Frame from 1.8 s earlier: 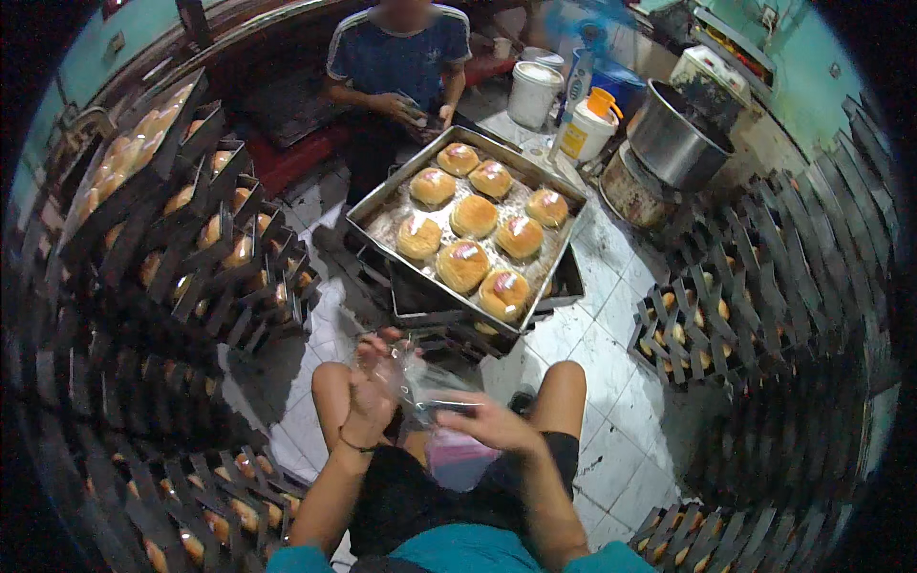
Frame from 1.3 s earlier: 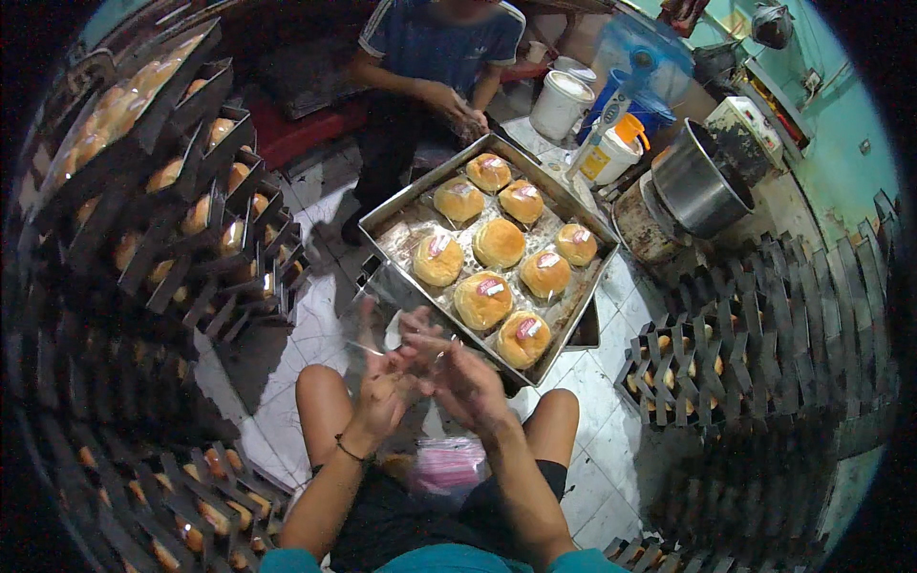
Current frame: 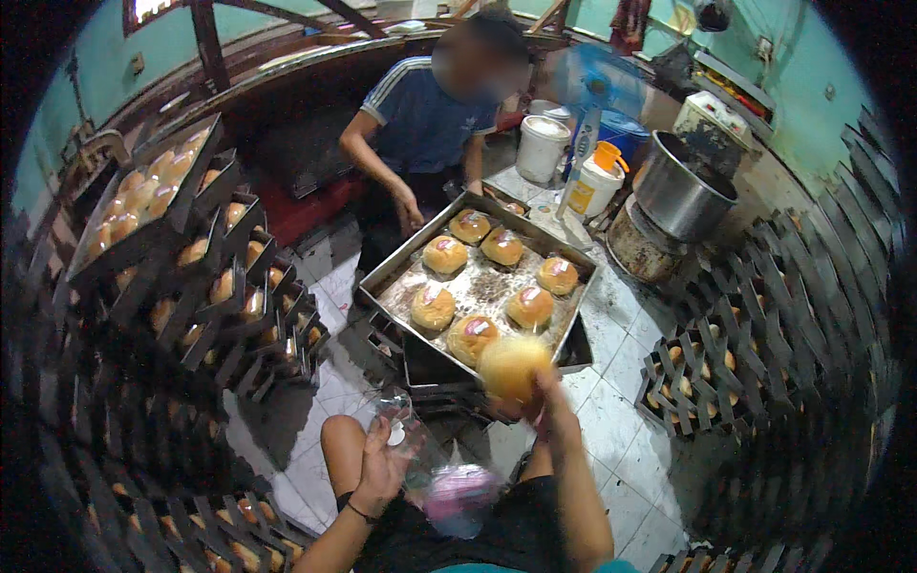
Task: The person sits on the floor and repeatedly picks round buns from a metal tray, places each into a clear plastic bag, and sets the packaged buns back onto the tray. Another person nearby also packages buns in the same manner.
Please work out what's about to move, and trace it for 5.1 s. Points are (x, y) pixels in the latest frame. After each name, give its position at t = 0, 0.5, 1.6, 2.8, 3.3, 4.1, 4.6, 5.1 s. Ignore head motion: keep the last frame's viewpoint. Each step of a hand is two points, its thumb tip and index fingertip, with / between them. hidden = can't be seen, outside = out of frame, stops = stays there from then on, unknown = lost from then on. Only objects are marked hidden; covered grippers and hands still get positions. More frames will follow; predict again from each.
round golden bun: (513, 367) (482, 466) (444, 416) (559, 471) (560, 478) (563, 454) (538, 492) (544, 490)
clear plastic bag: (401, 430) (458, 421) (448, 439) (558, 471) (560, 478) (564, 454) (536, 494) (545, 494)
left hand: (382, 419)/(395, 413) (440, 411)/(462, 404) (417, 416)/(460, 412) (545, 457)/(548, 449) (554, 460)/(555, 454) (558, 417)/(551, 412) (509, 490)/(505, 497) (545, 508)/(554, 478)
right hand: (535, 370)/(521, 357) (475, 499)/(478, 473) (438, 501)/(438, 482) (566, 485)/(581, 468) (584, 477)/(588, 466) (603, 436)/(590, 440) (563, 500)/(553, 512) (573, 488)/(572, 494)

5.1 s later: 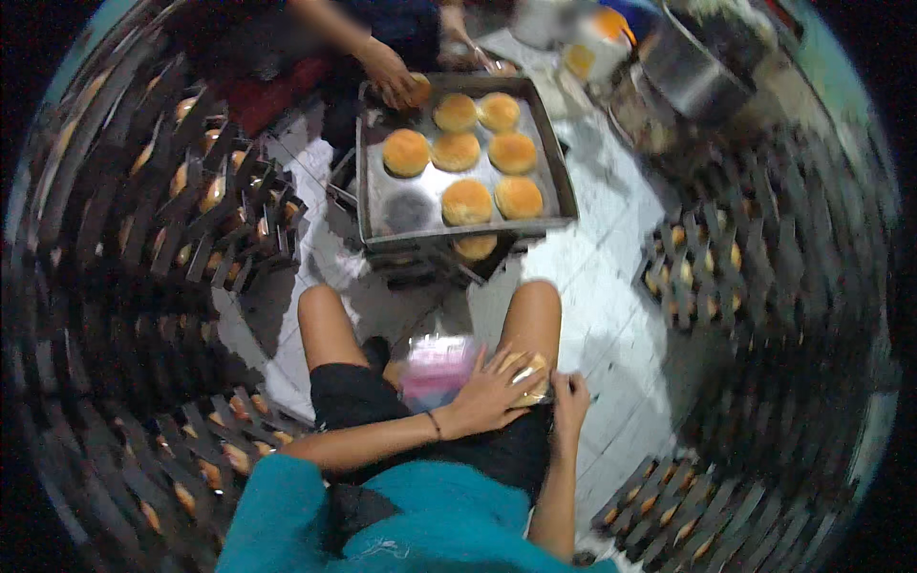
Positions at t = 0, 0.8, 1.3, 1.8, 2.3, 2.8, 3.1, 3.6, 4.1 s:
round golden bun: (526, 375) (399, 203) stops
round golden bun: (466, 202) (466, 202) (466, 202) (466, 202) (466, 202) (471, 208) (483, 211) (456, 236) (389, 302)
clear plastic bag: (527, 380) (399, 203) stops
clear plastic bag: hidden hidden hidden (473, 306) (335, 314) (323, 311) (351, 307) (360, 290) (361, 276)
left hand: (525, 398)/(536, 363) (425, 303)/(418, 270) (437, 370)/(441, 328) (458, 347)/(462, 316) (304, 287)/(318, 273) (315, 301)/(325, 290) (344, 299)/(354, 287) (342, 272)/(354, 267) (364, 274)/(372, 266)
right hand: (560, 375)/(559, 382) (446, 315)/(453, 291) (452, 398)/(440, 386) (547, 325)/(531, 289) (379, 329)/(372, 318) (449, 185)/(465, 169) (461, 187)/(484, 174) (473, 226)/(460, 219) (392, 335)/(376, 311)

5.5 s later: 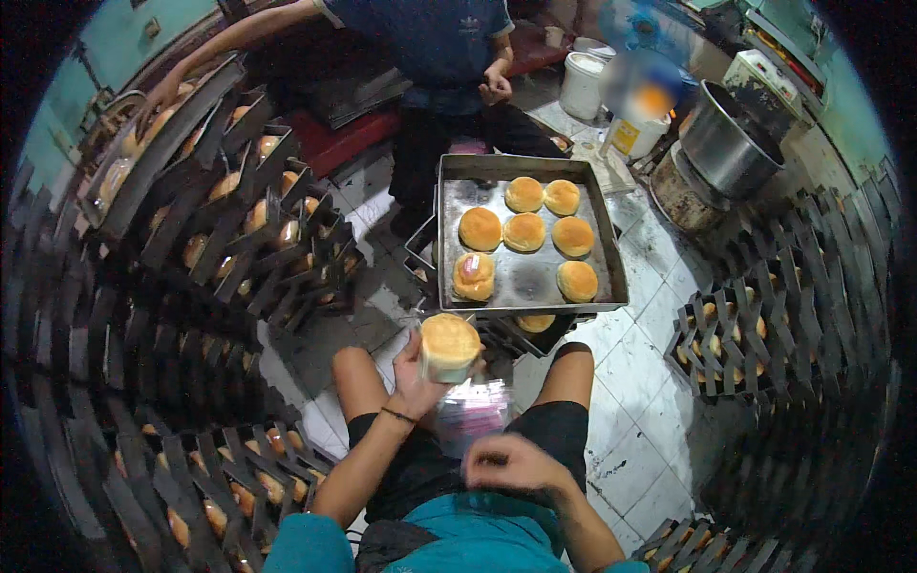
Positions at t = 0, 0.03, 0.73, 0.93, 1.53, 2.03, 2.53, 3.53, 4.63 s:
round golden bun: (450, 341) (461, 344) (581, 410) (579, 413) (605, 422) (596, 414) (562, 446) (520, 271) (520, 271)
clear plastic bag: (450, 354) (463, 361) (581, 410) (580, 411) (605, 422) (595, 414) (562, 446) (520, 271) (520, 271)
left hand: (412, 339)/(466, 336) (422, 346)/(478, 346) (566, 396)/(571, 388) (569, 398)/(571, 389) (589, 403)/(591, 400) (583, 385)/(569, 389) (567, 420)/(562, 415) (509, 357)/(511, 327) (478, 383)/(480, 361)
right hand: (458, 479)/(447, 453) (479, 458)/(482, 427) (609, 410)/(605, 404) (608, 415)/(602, 410) (629, 438)/(628, 429) (633, 412)/(625, 414) (592, 450)/(586, 461) (553, 324)/(547, 319) (568, 377)/(564, 358)

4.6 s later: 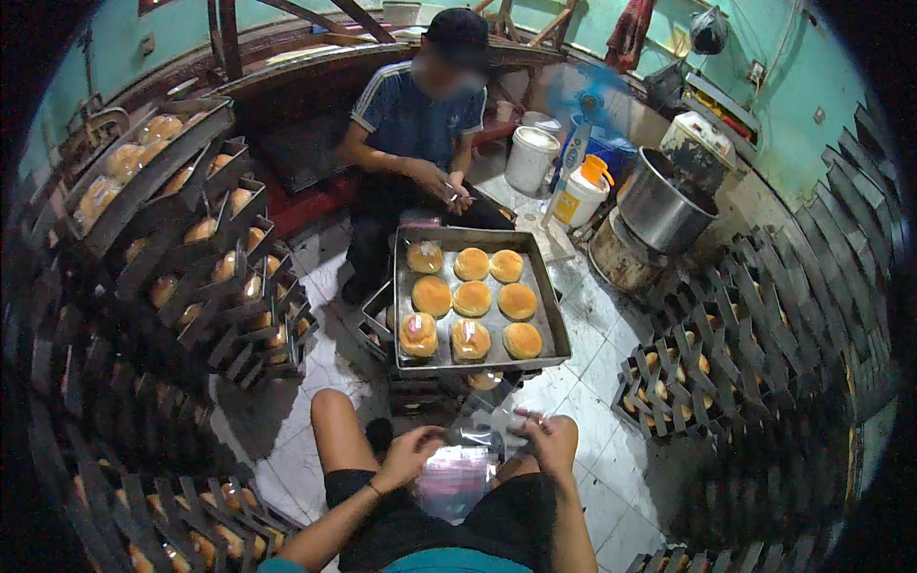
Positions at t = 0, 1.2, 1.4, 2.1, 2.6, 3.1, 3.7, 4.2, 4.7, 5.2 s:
round golden bun: (521, 340) (519, 344) (498, 418) (450, 430) (438, 436) (450, 428) (467, 424) (444, 424) (439, 404) (443, 392)
clear plastic bag: (484, 428) (430, 426) (424, 405) (438, 407) (434, 414) (446, 421) (462, 412) (438, 413) (441, 411) (445, 402)
left hand: (435, 443)/(435, 422) (426, 425)/(432, 419) (412, 397)/(419, 398) (428, 405)/(446, 403) (411, 407)/(438, 414) (433, 427)/(443, 420) (455, 441)/(447, 439) (430, 412)/(443, 406) (392, 398)/(441, 396) (403, 382)/(454, 381)
right hand: (521, 430)/(516, 414) (515, 355)/(526, 338) (513, 413)/(510, 409) (447, 463)/(440, 430) (439, 466)/(427, 433) (440, 460)/(433, 428) (465, 453)/(462, 419) (442, 464)/(438, 426) (433, 476)/(428, 457) (436, 526)/(432, 520)

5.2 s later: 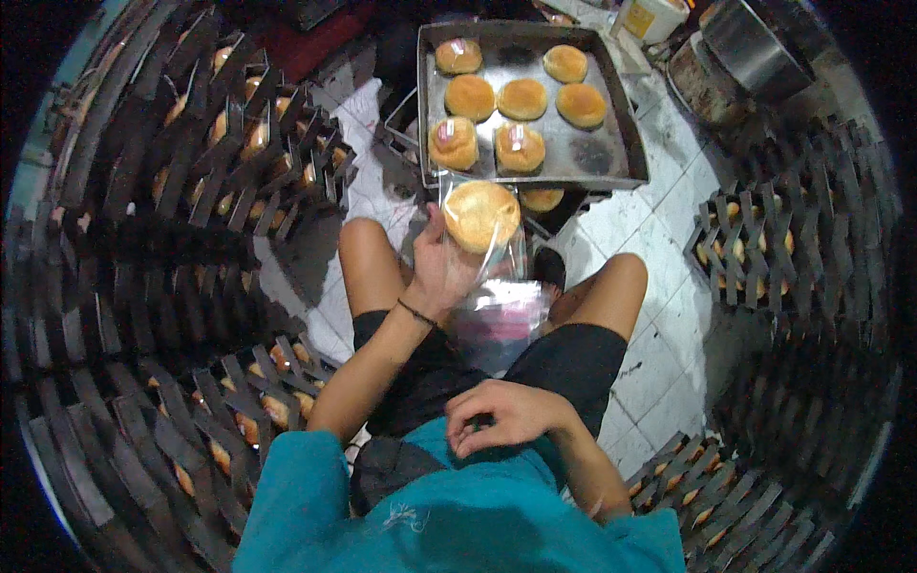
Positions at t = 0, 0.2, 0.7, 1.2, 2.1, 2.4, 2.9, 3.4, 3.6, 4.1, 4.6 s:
round golden bun: (481, 215) (512, 225) (598, 312) (604, 340) (616, 295) (604, 315) (617, 305) (586, 337) (574, 349) (574, 305) (589, 152)
clear plastic bag: (483, 229) (512, 239) (594, 310) (604, 340) (616, 295) (604, 314) (617, 305) (586, 337) (574, 349) (574, 305) (589, 152)
left hand: (427, 206)/(495, 201) (457, 204)/(522, 206) (554, 299)/(562, 291) (598, 321)/(602, 307) (611, 244)/(605, 248) (585, 277)/(573, 282) (613, 251)/(604, 251) (562, 322)/(548, 334) (556, 331)/(547, 346) (583, 334)/(590, 294) (574, 176)/(550, 154)
right hand: (456, 401)/(454, 392) (499, 326)/(504, 316) (586, 335)/(624, 287) (645, 341)/(631, 330) (667, 283)/(646, 284) (646, 313)/(634, 321) (675, 292)/(652, 296) (620, 351)/(609, 362) (607, 359)/(593, 373) (619, 347)/(627, 340) (605, 161)/(624, 156)

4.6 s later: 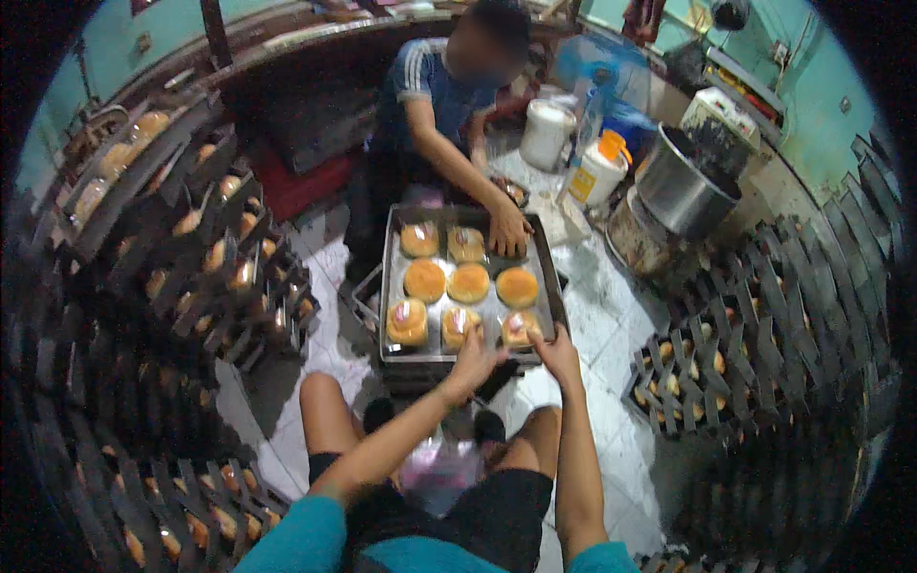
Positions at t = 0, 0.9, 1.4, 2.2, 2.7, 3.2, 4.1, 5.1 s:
round golden bun: (517, 286) (517, 286) (517, 286) (523, 289) (462, 376) (433, 408) (432, 397) (525, 476)
clear plastic bag: hidden hidden (480, 400) (387, 395) (392, 387) (420, 389) (431, 406) (521, 479)
left hand: (505, 353)/(487, 333) (424, 486)/(437, 468) (449, 431)/(453, 406) (382, 395)/(393, 380) (365, 365)/(385, 360) (411, 390)/(426, 380) (396, 383)/(434, 382) (506, 464)/(507, 437)
right hand: (532, 337)/(551, 329) (436, 498)/(434, 486) (520, 421)/(515, 393) (516, 275)/(537, 276) (490, 384)/(486, 371) (430, 451)/(425, 421) (402, 478)/(404, 469) (529, 477)/(559, 452)

